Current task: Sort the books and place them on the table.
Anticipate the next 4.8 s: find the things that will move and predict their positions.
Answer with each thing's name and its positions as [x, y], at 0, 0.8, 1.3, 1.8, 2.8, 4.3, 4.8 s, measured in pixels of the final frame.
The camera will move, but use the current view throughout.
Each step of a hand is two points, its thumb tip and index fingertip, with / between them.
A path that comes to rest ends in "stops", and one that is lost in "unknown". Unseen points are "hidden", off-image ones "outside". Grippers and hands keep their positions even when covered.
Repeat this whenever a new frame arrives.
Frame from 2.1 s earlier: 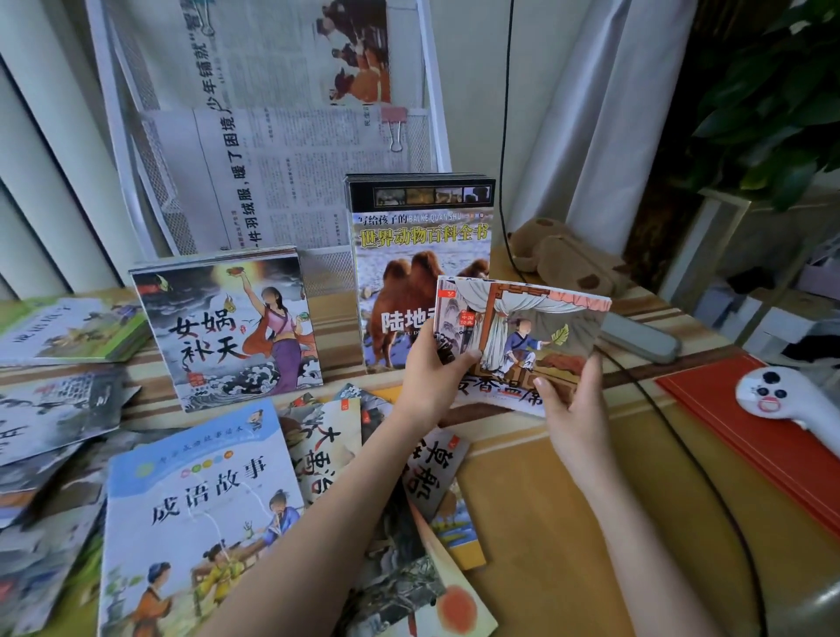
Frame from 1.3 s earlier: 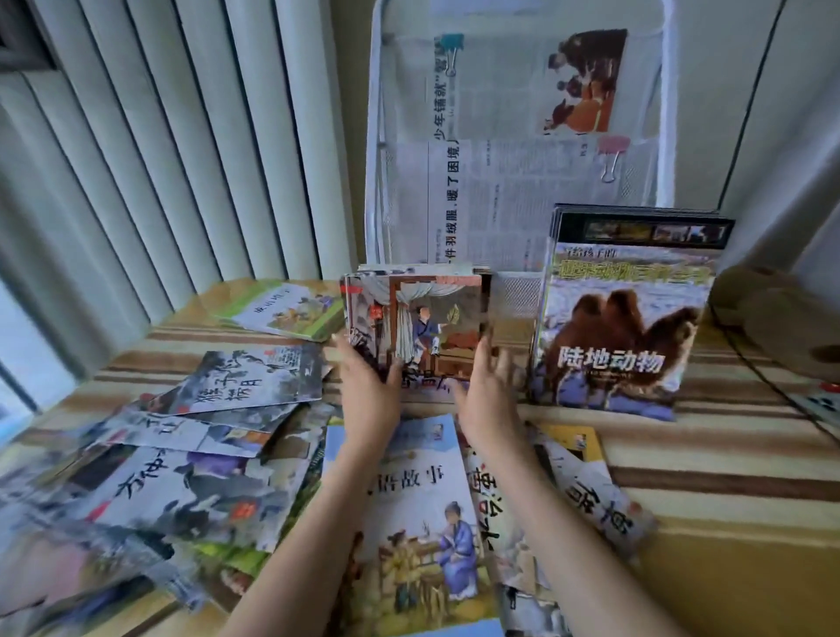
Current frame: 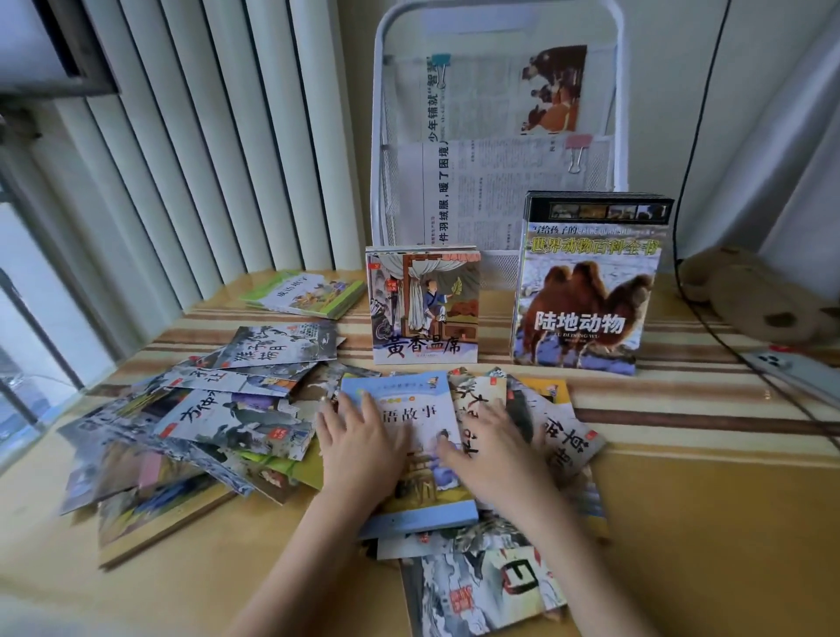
blue idiom story book: [409, 449] [426, 390] [440, 343] [456, 327] [297, 279] [307, 289] [307, 289]
picture books with Yu flood story cover: [480, 401] [480, 401] [480, 401] [480, 401] hidden [499, 445] [506, 449]
left hand: [403, 416]/[360, 386] [391, 341]/[388, 327] [417, 394]/[398, 370] [418, 364]/[414, 356] [298, 299]/[285, 299] [446, 416]/[420, 380] [432, 419]/[425, 388]
right hand: [431, 432]/[459, 405] [468, 379]/[463, 377] [469, 389]/[483, 381] [486, 354]/[491, 325] [310, 318]/[304, 288] [451, 414]/[466, 368] [467, 418]/[472, 366]

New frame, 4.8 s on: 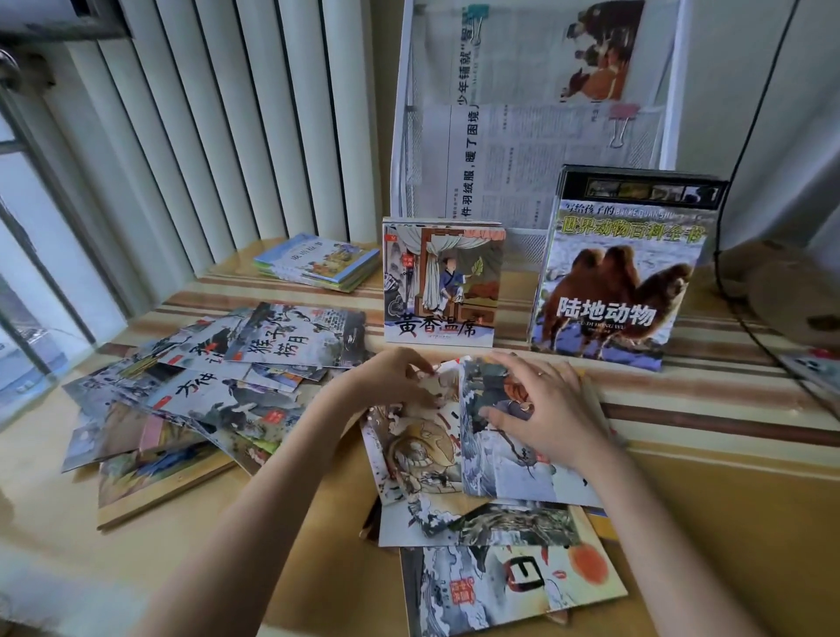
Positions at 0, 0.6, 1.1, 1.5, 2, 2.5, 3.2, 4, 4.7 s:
picture books with Yu flood story cover: [518, 440] [548, 445] [555, 460] [532, 401] [573, 353] [617, 364] [577, 376] [596, 383] [572, 376]
Pangu giant picture book: [512, 514] [512, 514] [512, 514] [512, 514] [512, 514] [525, 478] [483, 330] [503, 367] hidden
Pigsy watermelon picture book: [475, 524] [475, 524] [475, 524] [475, 524] [475, 524] [475, 524] [475, 524] [485, 476] [493, 296]
left hand: [441, 402]/[435, 370] [467, 382]/[443, 366] [498, 360]/[492, 383] [481, 361]/[483, 344] [508, 341]/[469, 336] [460, 419]/[462, 360] [434, 322]/[439, 315] [450, 437]/[451, 387] [490, 328]/[503, 327]
right hand: [478, 404]/[487, 350] [503, 412]/[539, 340] [560, 381]/[596, 341] [610, 325]/[638, 310] [596, 337]/[612, 320] [641, 340]/[652, 330] [599, 346]/[601, 344] [617, 351]/[632, 349] [595, 342]/[601, 330]

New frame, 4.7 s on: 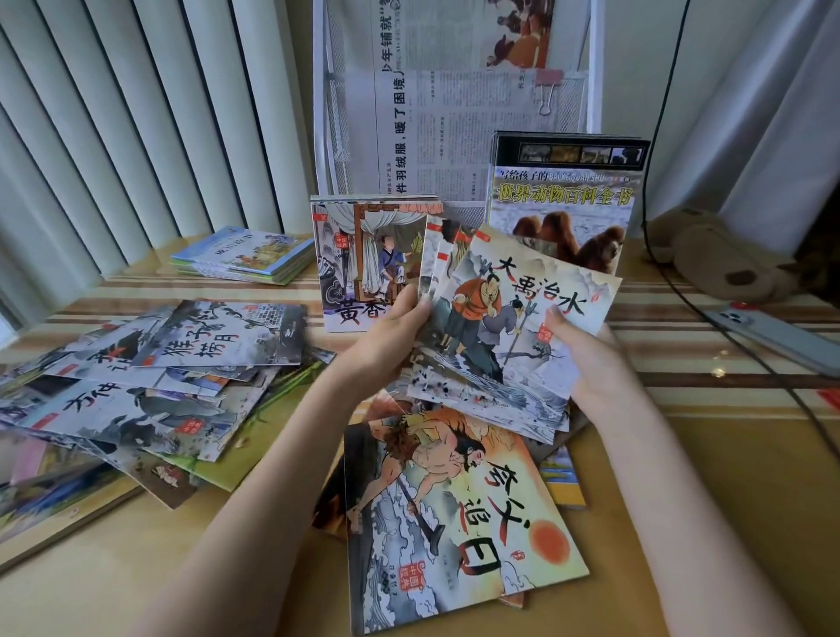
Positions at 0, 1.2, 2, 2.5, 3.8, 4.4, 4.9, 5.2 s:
picture books with Yu flood story cover: [514, 328] [357, 258] [361, 270] stops
Kuafu chasing the sun picture book: [457, 512] [457, 512] [457, 512] [452, 522] [442, 348] [469, 309] [472, 307] [453, 294]
straw boats picture book: [557, 420] [557, 420] [447, 383] [457, 390] [525, 371] [368, 372] [382, 271] hidden
left hand: [433, 303]/[447, 301] [325, 311]/[283, 251] [416, 375]/[405, 361] [372, 446]/[368, 412] [386, 307]/[372, 279] [399, 309]/[388, 280] [386, 296]/[390, 301] [373, 309]/[378, 268]
right hand: [540, 308]/[544, 297] [415, 277]/[443, 268] [488, 338]/[518, 329] [484, 354]/[519, 341] [526, 301]/[499, 326] [511, 325]/[525, 301] [513, 315]/[528, 287] [492, 283]/[536, 256]

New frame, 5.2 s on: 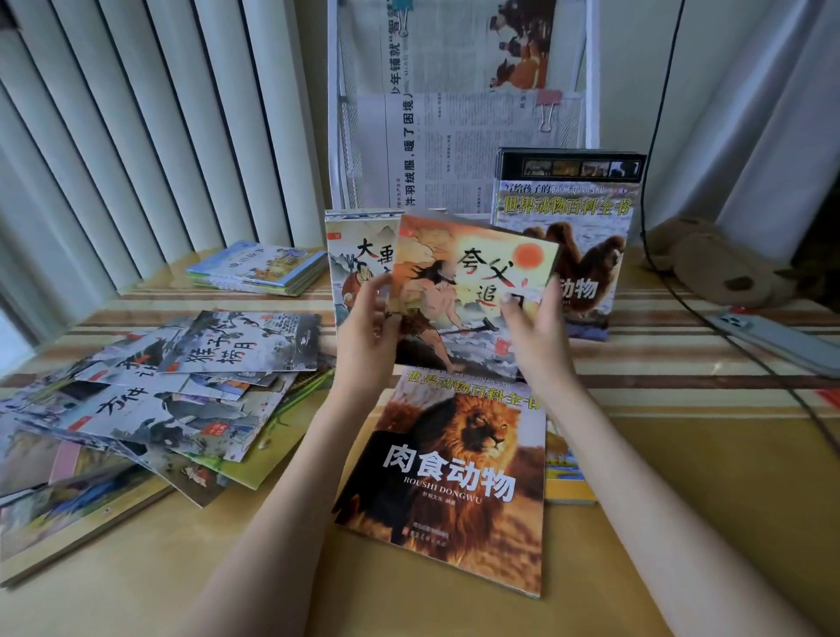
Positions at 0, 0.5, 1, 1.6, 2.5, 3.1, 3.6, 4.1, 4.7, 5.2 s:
Kuafu chasing the sun picture book: [466, 299] [390, 285] [386, 278] stops
lion cover animal book: [449, 470] [449, 470] [457, 462] [515, 370] [568, 234] [557, 243] stops
yellow idiom story book: [567, 466] [567, 466] [567, 466] [567, 466] [567, 466] [481, 439] [188, 288] [255, 259] [240, 253] [91, 149]
left hand: [387, 317]/[392, 278] [383, 346]/[331, 297] [447, 376]/[422, 330] [447, 296]/[422, 265] [490, 315]/[481, 264] [431, 379]/[409, 371] [145, 252]/[129, 281] [250, 271]/[234, 283] [234, 239]/[211, 263] [101, 130]/[40, 121]
right hand: [501, 290]/[542, 264] [443, 324]/[454, 284] [543, 360]/[543, 354] [544, 338]/[545, 320] [568, 303]/[567, 306] [482, 384]/[483, 333] [256, 257]/[259, 221] [282, 251]/[282, 242] [254, 225]/[291, 237] [165, 115]/[214, 144]

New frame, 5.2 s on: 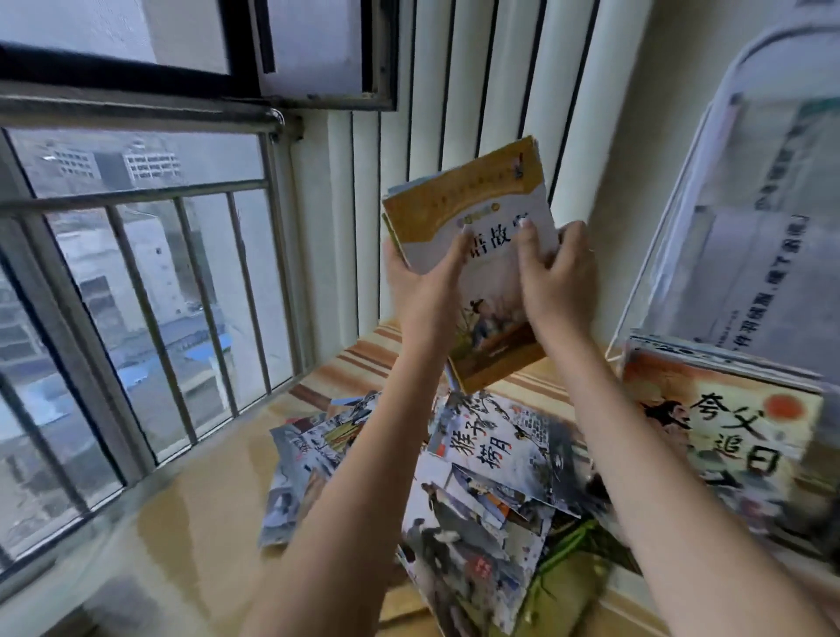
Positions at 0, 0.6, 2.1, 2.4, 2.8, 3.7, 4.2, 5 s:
yellow idiom story book: [483, 263] outside outside outside outside stops
picture books with monkey and moon cover: [505, 447] [505, 447] [505, 447] [505, 447] [492, 441] [480, 419] [467, 457] [499, 467]
left hand: [475, 232]/[431, 218] outside [800, 623]/[725, 519] [728, 578]/[727, 532] [409, 503]/[405, 469] [492, 444]/[451, 407] [470, 450]/[457, 468] [490, 478]/[470, 465]
right hand: [526, 220]/[545, 244] outside [828, 629]/outside [805, 608]/[825, 548] [501, 499]/[503, 433] [525, 434]/[514, 432] [512, 450]/[481, 450] [574, 419]/[573, 443]

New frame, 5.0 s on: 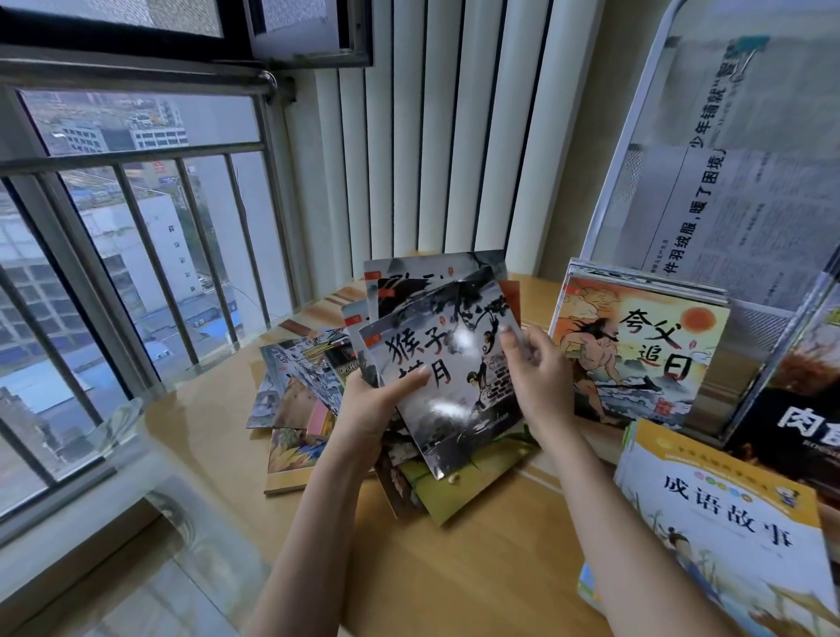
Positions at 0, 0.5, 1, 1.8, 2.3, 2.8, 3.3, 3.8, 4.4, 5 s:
picture books with monkey and moon cover: [444, 368] [479, 320] [485, 330] [629, 350] [634, 355] stops
green insect book: [466, 475] [466, 475] [466, 475] [466, 475] [433, 393] [415, 428] [413, 441] [426, 442] [456, 407] [481, 405]
tiger cover animal book: hidden hidden hidden [378, 449] [378, 449] hidden hidden hidden [380, 443] [395, 429]
left hand: [432, 372]/[418, 365] [434, 321]/[391, 305] [446, 342]/[424, 310] [549, 378]/[533, 349] [492, 388]/[462, 346] [404, 405]/[326, 371] [390, 409]/[332, 373] [389, 402]/[325, 358] [361, 411]/[347, 366] [391, 397]/[354, 384]
right hand: [502, 323]/[509, 350] [535, 311]/[534, 307] [498, 324]/[560, 307] [647, 396]/[714, 348] [598, 377]/[587, 358] [470, 394]/[500, 367] [483, 398]/[478, 368] [449, 411]/[477, 367] [502, 371]/[520, 325] [540, 369]/[557, 332]

